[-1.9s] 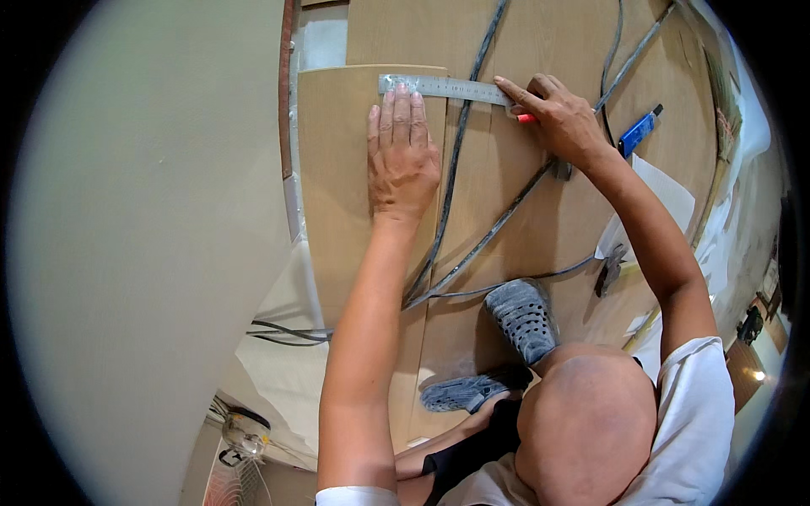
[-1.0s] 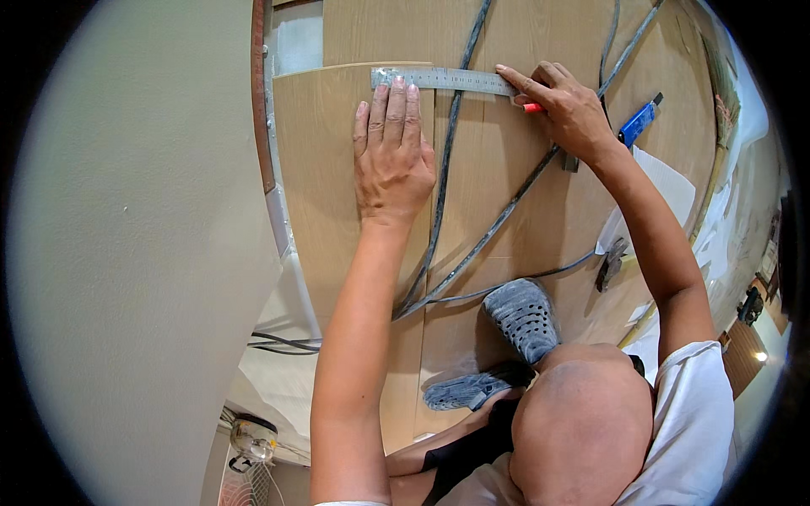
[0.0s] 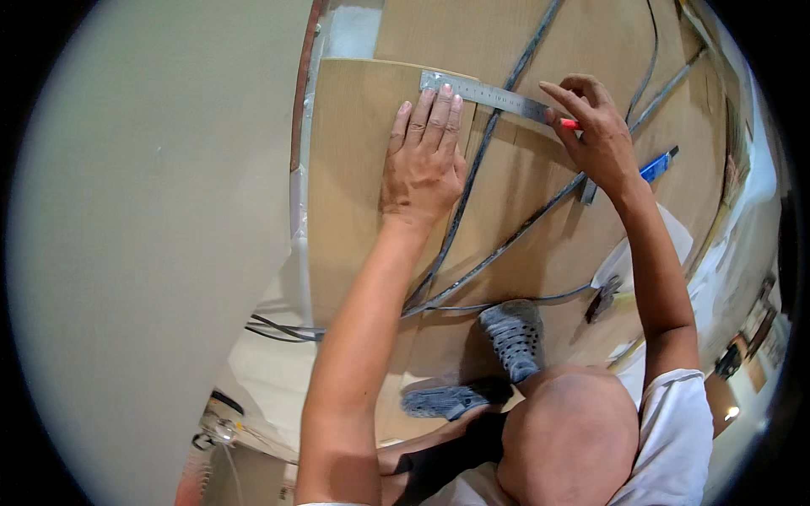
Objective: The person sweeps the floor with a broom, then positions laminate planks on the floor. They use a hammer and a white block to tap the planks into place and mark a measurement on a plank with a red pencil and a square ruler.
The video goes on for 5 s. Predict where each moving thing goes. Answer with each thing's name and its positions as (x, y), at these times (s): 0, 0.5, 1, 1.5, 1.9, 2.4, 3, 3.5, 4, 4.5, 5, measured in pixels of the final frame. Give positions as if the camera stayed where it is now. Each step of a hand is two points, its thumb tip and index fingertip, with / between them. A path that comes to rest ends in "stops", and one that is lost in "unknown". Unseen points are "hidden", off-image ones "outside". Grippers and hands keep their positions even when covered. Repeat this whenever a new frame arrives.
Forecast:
metal square ruler: (526, 108) (521, 111) (519, 111) (519, 105) (543, 116) (487, 156) (419, 200) (396, 205) (394, 204) (392, 212) (413, 242)
red pencil: (571, 124) (444, 31) (431, 41) (566, 101) (594, 136) (539, 161) (460, 193) (431, 198) (433, 198) (436, 207) (442, 223)
notched laminate plank: (354, 209) (354, 209) (354, 209) (354, 209) (379, 292) (373, 353) (397, 359) stops
left hand: (455, 147)/(463, 97) (457, 141)/(464, 98) (458, 143)/(465, 98) (456, 139)/(454, 96) (360, 225)/(309, 221) (354, 300)/(323, 287) (373, 303)/(360, 304) (329, 218)/(324, 215) (333, 211)/(323, 205) (328, 209)/(317, 206) (337, 234)/(319, 227)
right hand: (558, 106)/(544, 78) (416, 40)/(433, 47) (410, 47)/(432, 53) (554, 117)/(547, 92) (574, 149)/(577, 125) (520, 180)/(518, 156) (447, 215)/(437, 192) (423, 219)/(412, 195) (428, 220)/(413, 196) (430, 228)/(415, 202) (437, 239)/(427, 210)

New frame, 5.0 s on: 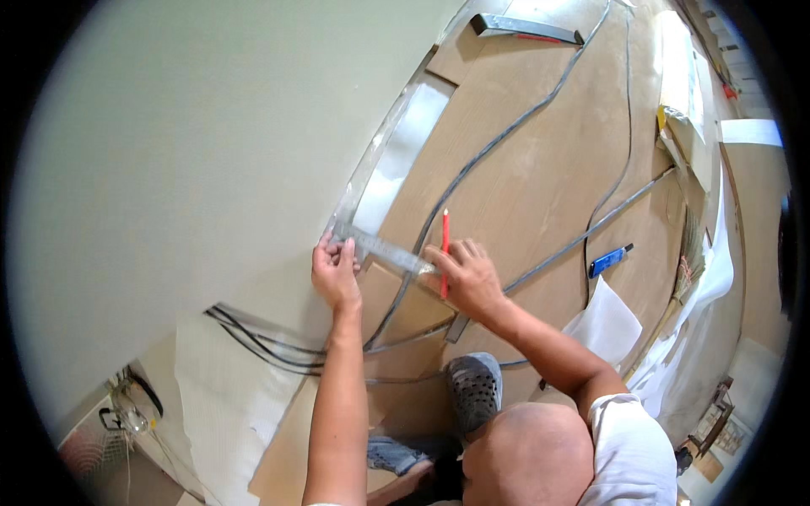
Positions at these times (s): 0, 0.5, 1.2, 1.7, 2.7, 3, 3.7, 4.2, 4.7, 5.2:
metal square ruler: (414, 264) (433, 268) (433, 272) (430, 263) (412, 252) (411, 255) (402, 252) stops
red pencil: (444, 253) (487, 53) (498, 65) (401, 192) (452, 261) (450, 281) (444, 278) stops
small wooden spacer piece: hidden hidden hidden (383, 188) (326, 225) stops
left hand: (351, 239)/(334, 231) (347, 235)/(348, 237) (345, 236)/(346, 238) (345, 231)/(350, 235) (335, 226)/(324, 234) stops
right hand: (435, 266)/(437, 238) (446, 45)/(457, 32) (445, 39)/(455, 29) (386, 193)/(402, 174) (442, 258)/(428, 234) (448, 279)/(420, 255) (438, 278)/(414, 254) stops

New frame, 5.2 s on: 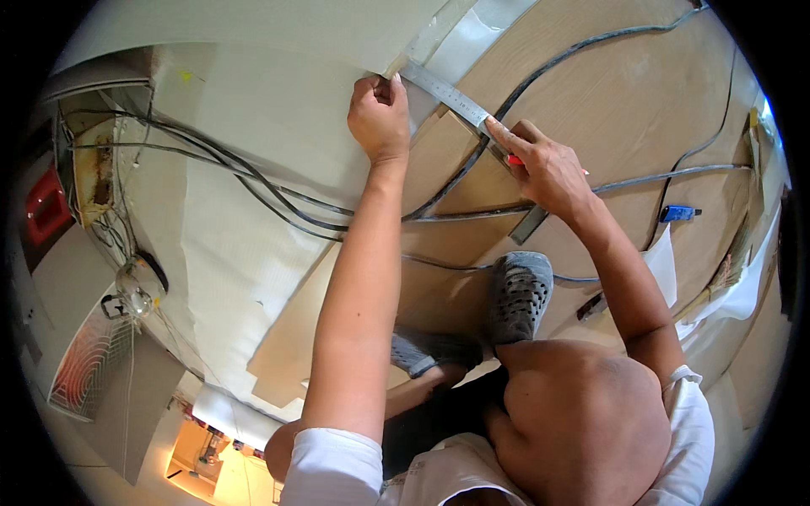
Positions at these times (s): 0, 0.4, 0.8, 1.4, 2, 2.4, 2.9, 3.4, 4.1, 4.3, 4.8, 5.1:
metal square ruler: (478, 118) (477, 114) (476, 117) (484, 113) (587, 201) (494, 320) (433, 307) (425, 322) stops
red pencil: (521, 161) (517, 155) (518, 153) (522, 146) (612, 265) (523, 352) (456, 338) (465, 339) stops
notched laminate plank: (308, 304) (308, 304) (308, 304) (341, 302) (337, 304) (335, 316) (321, 342) stops
left hand: (397, 75)/(385, 85) (389, 112)/(383, 106) (290, 315)/(286, 305) (321, 311)/(294, 290) (315, 303)/(292, 280) (325, 282)/(299, 266) (395, 312)/(398, 304) (398, 318)/(411, 314) stops
right hand: (517, 161)/(492, 121) (514, 155)/(490, 116) (514, 152)/(490, 116) (515, 142)/(493, 110) (598, 254)/(603, 215) (529, 343)/(518, 327) (451, 332)/(444, 308) (446, 335)/(435, 312) stops

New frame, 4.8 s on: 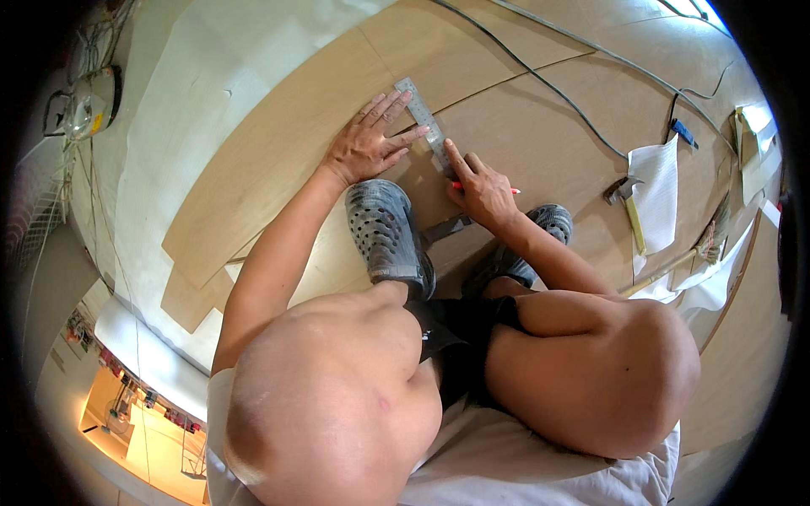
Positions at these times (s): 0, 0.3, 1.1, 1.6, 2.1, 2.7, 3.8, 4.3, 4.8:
metal square ruler: (439, 147) (439, 148) (439, 148) (440, 149) (442, 155) (442, 153) (488, 115) (575, 32) (578, 16)
red pencil: (483, 188) (483, 189) (482, 189) (473, 176) (470, 59) (427, 60) (510, 102) (607, 36) (603, 12)
notched laminate plank: (306, 125) (306, 125) (306, 125) (306, 125) (306, 125) (306, 125) (306, 125) (372, 76) (362, 102)
left hand: (405, 146)/(433, 129) (404, 145)/(432, 129) (402, 148)/(433, 129) (401, 149)/(433, 129) (400, 152)/(428, 129) (401, 155)/(429, 129) (365, 120)/(356, 85) (335, 115)/(296, 65) (316, 155)/(283, 102)
right hand: (455, 187)/(451, 141) (455, 188)/(451, 141) (454, 185)/(450, 142) (461, 176)/(454, 142) (468, 40)/(461, 61) (420, 61)/(425, 64) (509, 136)/(507, 115) (592, 62)/(594, 45) (596, 44)/(593, 27)

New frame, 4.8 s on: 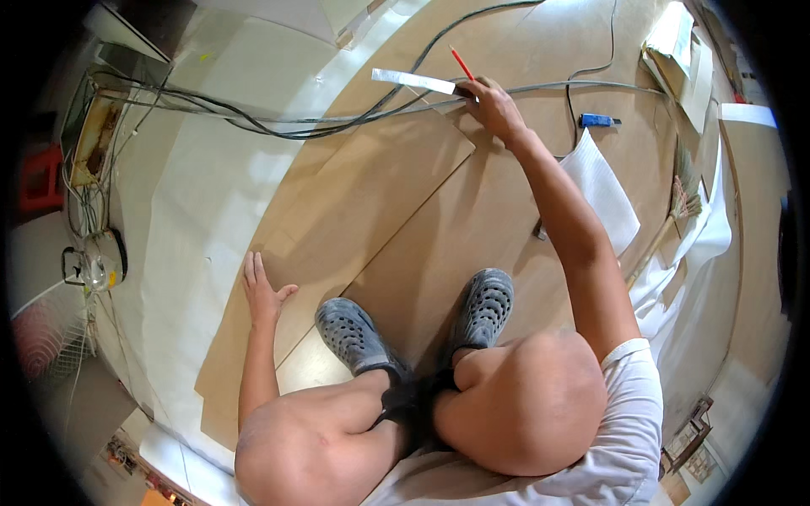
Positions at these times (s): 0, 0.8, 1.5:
metal square ruler: (445, 87) (457, 212) (457, 212)
red pencil: (464, 68) (478, 198) (564, 328)
left hand: (293, 288)/(255, 252) (280, 279)/(249, 244) (289, 306)/(270, 286)
right hand: (472, 103)/(463, 88) (483, 232)/(481, 220) (542, 327)/(564, 317)

